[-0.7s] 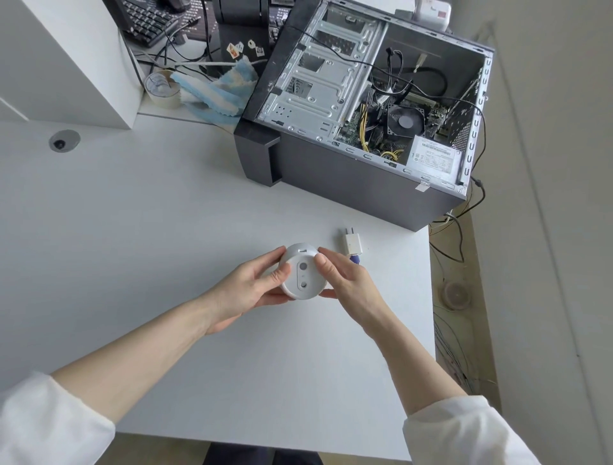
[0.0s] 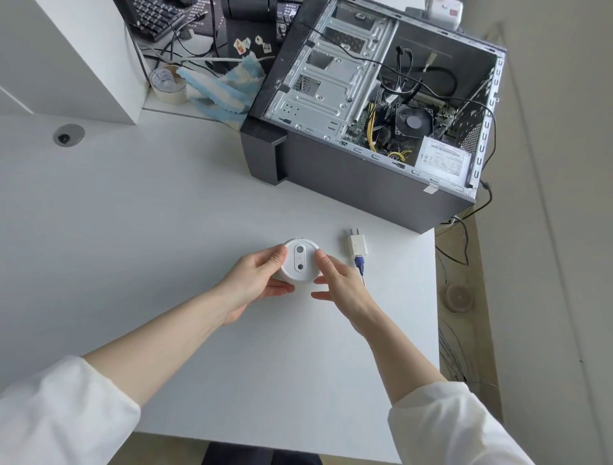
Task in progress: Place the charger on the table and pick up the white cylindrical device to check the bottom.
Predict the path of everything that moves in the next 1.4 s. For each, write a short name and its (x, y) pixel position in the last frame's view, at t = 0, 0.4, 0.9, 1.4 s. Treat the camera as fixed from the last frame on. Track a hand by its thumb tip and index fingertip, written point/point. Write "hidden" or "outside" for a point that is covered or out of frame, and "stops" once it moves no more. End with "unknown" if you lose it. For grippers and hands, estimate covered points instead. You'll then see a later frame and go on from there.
right hand: (318, 249)/(307, 254) (317, 248)/(305, 249) (318, 247)/(307, 250) (345, 253)/(334, 260)

